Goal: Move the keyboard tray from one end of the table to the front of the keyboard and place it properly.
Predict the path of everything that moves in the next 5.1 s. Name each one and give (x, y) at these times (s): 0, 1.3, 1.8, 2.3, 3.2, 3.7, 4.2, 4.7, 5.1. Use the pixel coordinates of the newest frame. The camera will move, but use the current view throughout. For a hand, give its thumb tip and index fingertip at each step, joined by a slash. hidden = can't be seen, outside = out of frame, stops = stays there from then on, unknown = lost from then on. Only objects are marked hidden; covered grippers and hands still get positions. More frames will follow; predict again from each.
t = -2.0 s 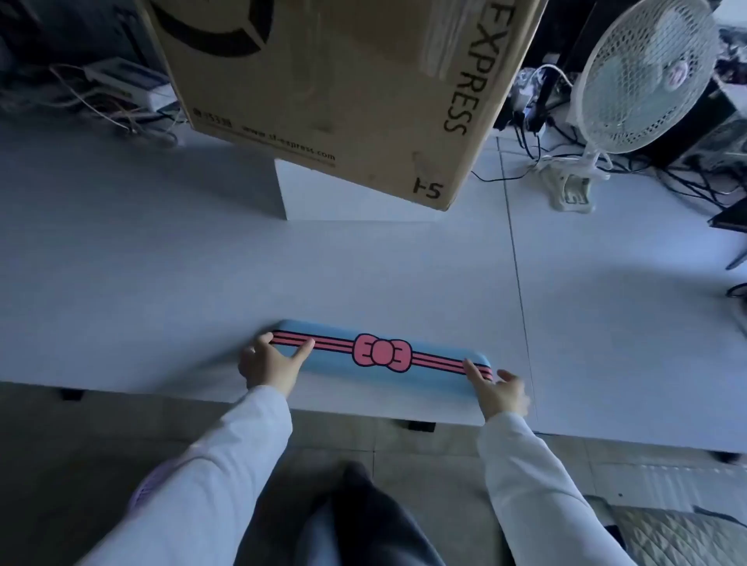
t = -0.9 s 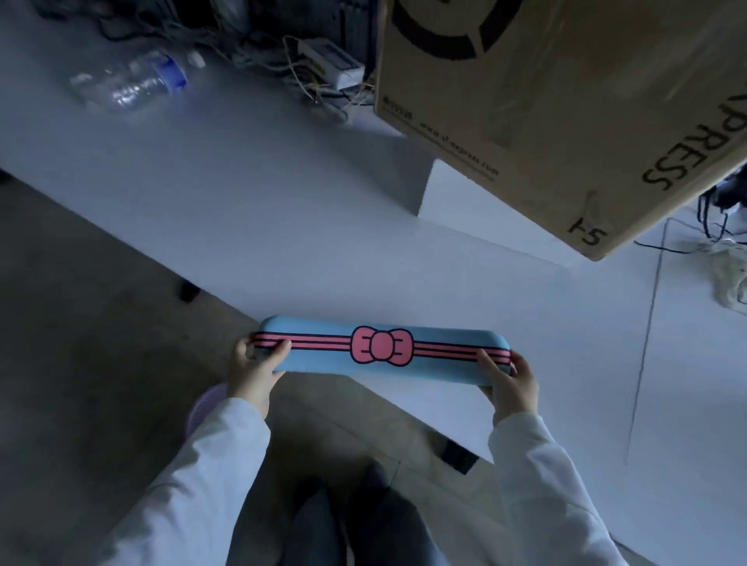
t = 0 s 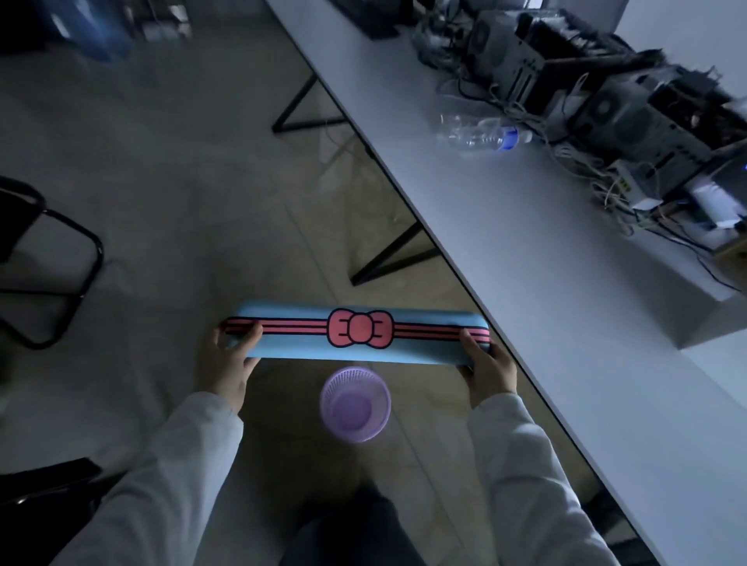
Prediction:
blue wrist rest with pink bow: (361, 333) (200, 172) (223, 98) (213, 41) outside outside outside (314, 5) (315, 13)
left hand: (260, 325)/(248, 317) (118, 173)/(112, 171) (156, 93)/(148, 90) (154, 31)/(147, 35) outside outside outside outside outside
right hand: (459, 331)/(463, 334) (281, 164)/(291, 167) (292, 96)/(308, 103) (272, 42)/(291, 48) outside/(296, 1) outside (327, 4)/(336, 20) (322, 22)/(324, 36) (325, 30)/(326, 43)

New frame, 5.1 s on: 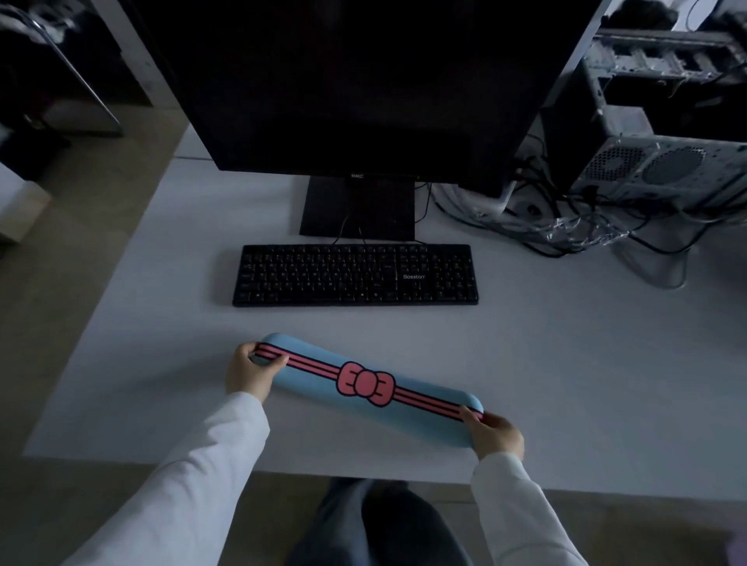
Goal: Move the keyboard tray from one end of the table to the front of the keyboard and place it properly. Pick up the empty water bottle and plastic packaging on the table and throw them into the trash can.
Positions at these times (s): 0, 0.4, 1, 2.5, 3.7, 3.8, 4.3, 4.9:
blue wrist rest with pink bow: (365, 386) (365, 387) (366, 383) (356, 359) stops
left hand: (285, 356)/(265, 351) (272, 339)/(256, 357) (281, 365)/(260, 349) (352, 369)/(354, 342) (333, 325)/(341, 315) (382, 323)/(389, 312) (649, 392)/(638, 380) outside
right hand: (463, 406)/(468, 411) (471, 399)/(504, 414) (455, 402)/(471, 400) (354, 354)/(356, 322) (528, 379)/(556, 359) (564, 392)/(587, 375) outside outside

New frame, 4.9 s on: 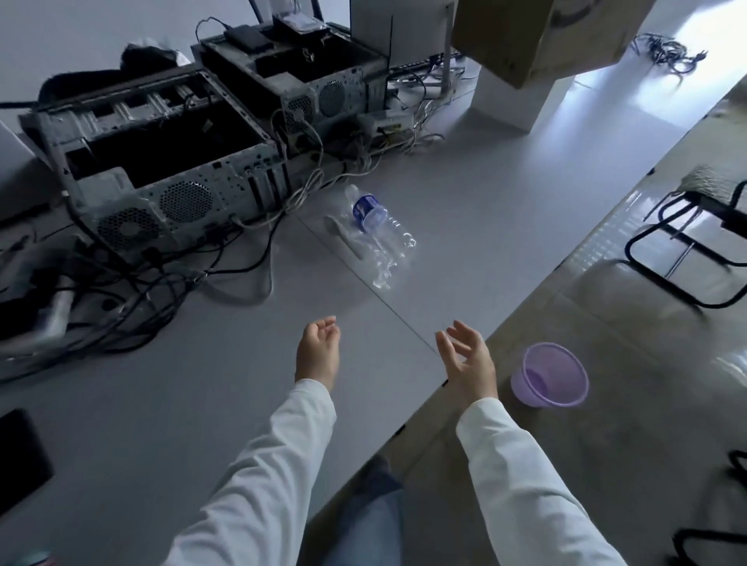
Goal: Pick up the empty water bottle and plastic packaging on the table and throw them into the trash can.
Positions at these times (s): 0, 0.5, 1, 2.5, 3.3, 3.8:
clear water bottle with blue label: (381, 226) (381, 226) (381, 226) (468, 224) (692, 292) (655, 360)
clear plastic packaging: (357, 246) (357, 246) (357, 246) (424, 243) (630, 291) (591, 341)
left hand: (332, 328)/(332, 322) (357, 255)/(340, 260) (370, 235)/(350, 249) (436, 254)/(419, 243) (640, 301)/(624, 286) (596, 349)/(583, 335)
right hand: (436, 334)/(452, 320) (419, 255)/(441, 251) (395, 237)/(418, 232) (472, 254)/(481, 266) (692, 319)/(694, 332) (653, 379)/(661, 387)

